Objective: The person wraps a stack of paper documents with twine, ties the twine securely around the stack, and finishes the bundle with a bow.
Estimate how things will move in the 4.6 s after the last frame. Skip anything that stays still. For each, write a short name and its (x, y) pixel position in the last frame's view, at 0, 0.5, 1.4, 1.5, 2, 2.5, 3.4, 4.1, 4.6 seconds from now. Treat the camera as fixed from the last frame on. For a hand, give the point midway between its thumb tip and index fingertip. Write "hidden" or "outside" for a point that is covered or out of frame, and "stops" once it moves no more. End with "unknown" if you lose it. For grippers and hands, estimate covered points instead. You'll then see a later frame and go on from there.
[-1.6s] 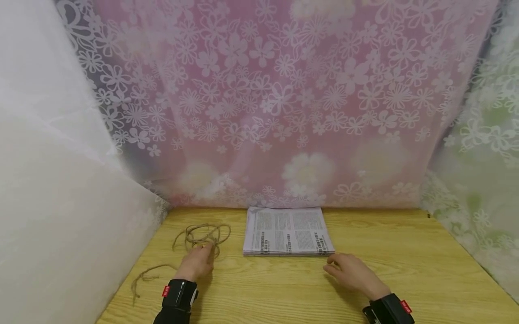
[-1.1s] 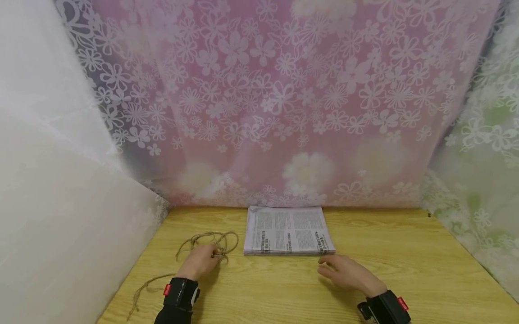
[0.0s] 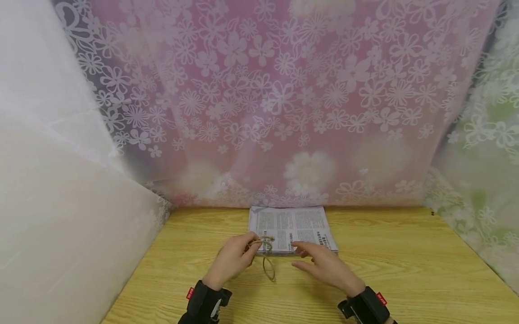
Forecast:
brown jute twine: (264, 248) (278, 247) (257, 261) (257, 262) (268, 262) (308, 252) (308, 268) (287, 267) (287, 268)
left hand: (265, 245) (286, 244) (257, 231) (249, 227) (216, 220) (189, 226) (168, 233) (215, 246) (215, 259)
right hand: (294, 254) (287, 251) (323, 238) (336, 231) (403, 217) (466, 224) (426, 228) (346, 253) (345, 268)

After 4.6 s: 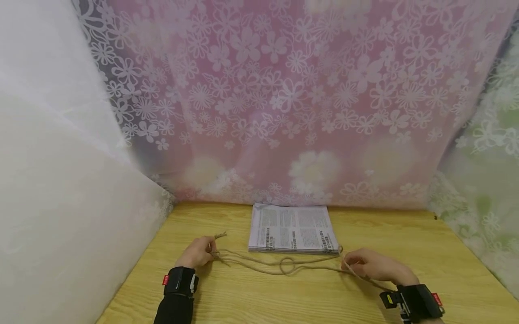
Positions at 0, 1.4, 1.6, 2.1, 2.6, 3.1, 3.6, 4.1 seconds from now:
brown jute twine: (290, 265) (311, 266) (309, 266) (308, 265) (306, 269) (305, 270) (330, 286) (324, 291)
left hand: (218, 254) (186, 241) (204, 241) (241, 259) (229, 263) (226, 267) (206, 263) (235, 267)

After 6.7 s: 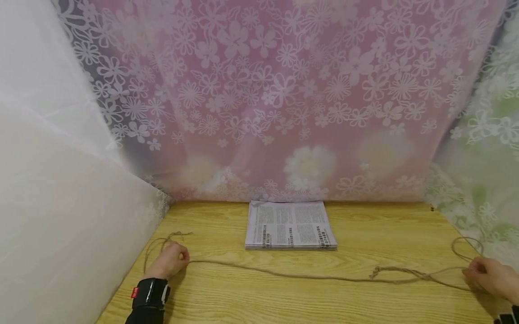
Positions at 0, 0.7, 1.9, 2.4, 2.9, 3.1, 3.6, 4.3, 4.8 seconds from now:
brown jute twine: (324, 278) (325, 266) (321, 263) stops
stack of printed papers: (289, 225) (289, 225) (289, 225) (290, 225) (288, 225) (288, 225) (286, 222) (281, 214) (285, 223)
left hand: (192, 261) (193, 259) (253, 245) (255, 240) (256, 238) (258, 234) (259, 220) (248, 208) (248, 212)

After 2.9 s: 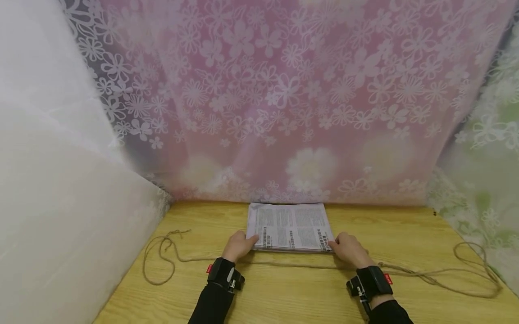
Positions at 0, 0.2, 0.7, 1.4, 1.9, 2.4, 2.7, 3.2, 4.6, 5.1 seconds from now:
brown jute twine: (323, 267) (323, 267) (323, 267) (323, 267) (323, 267) (323, 267) (323, 267) (323, 267) (323, 267) (391, 269)
stack of printed papers: (289, 227) (289, 226) (288, 224) (283, 216) (286, 225) (290, 224) (287, 227) (291, 249) (294, 261) (294, 261)
left hand: (256, 239) (259, 234) (260, 221) (249, 208) (249, 212) (256, 209) (264, 217) (269, 227) (265, 249) (259, 263)
right hand: (336, 248) (335, 247) (331, 246) (325, 221) (329, 219) (326, 221) (323, 227) (317, 249) (330, 258) (332, 263)

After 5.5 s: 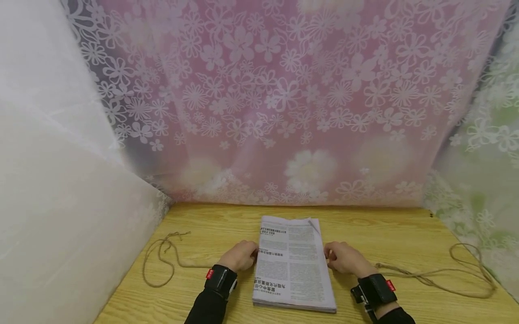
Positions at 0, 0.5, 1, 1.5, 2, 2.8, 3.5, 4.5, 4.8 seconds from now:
brown jute twine: (388, 268) (389, 268) (386, 266) (389, 267) (336, 251) (328, 245) (328, 247) (285, 224) (284, 223)
left hand: (260, 257) (262, 256) (257, 254) (259, 252) (242, 241) (267, 212) (274, 214) (286, 221) (285, 219)
right hand: (330, 261) (330, 258) (329, 255) (327, 255) (348, 247) (338, 214) (318, 213) (283, 230) (286, 228)

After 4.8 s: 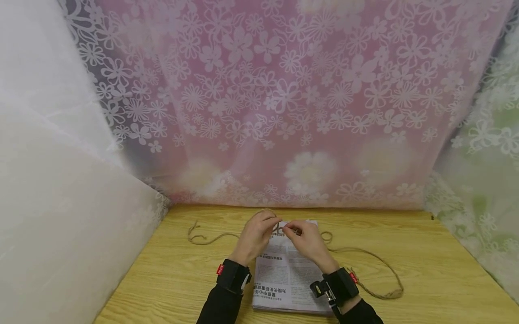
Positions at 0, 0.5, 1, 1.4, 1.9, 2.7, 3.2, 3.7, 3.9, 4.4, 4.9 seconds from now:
left hand: (284, 222) (288, 222) (284, 220) (286, 244) (280, 237) (285, 237) (288, 239) (250, 217) (235, 214) (222, 210) (174, 212)
right hand: (285, 230) (283, 230) (290, 226) (293, 222) (300, 221) (301, 224) (299, 227) (318, 215) (333, 211) (353, 207) (366, 208)

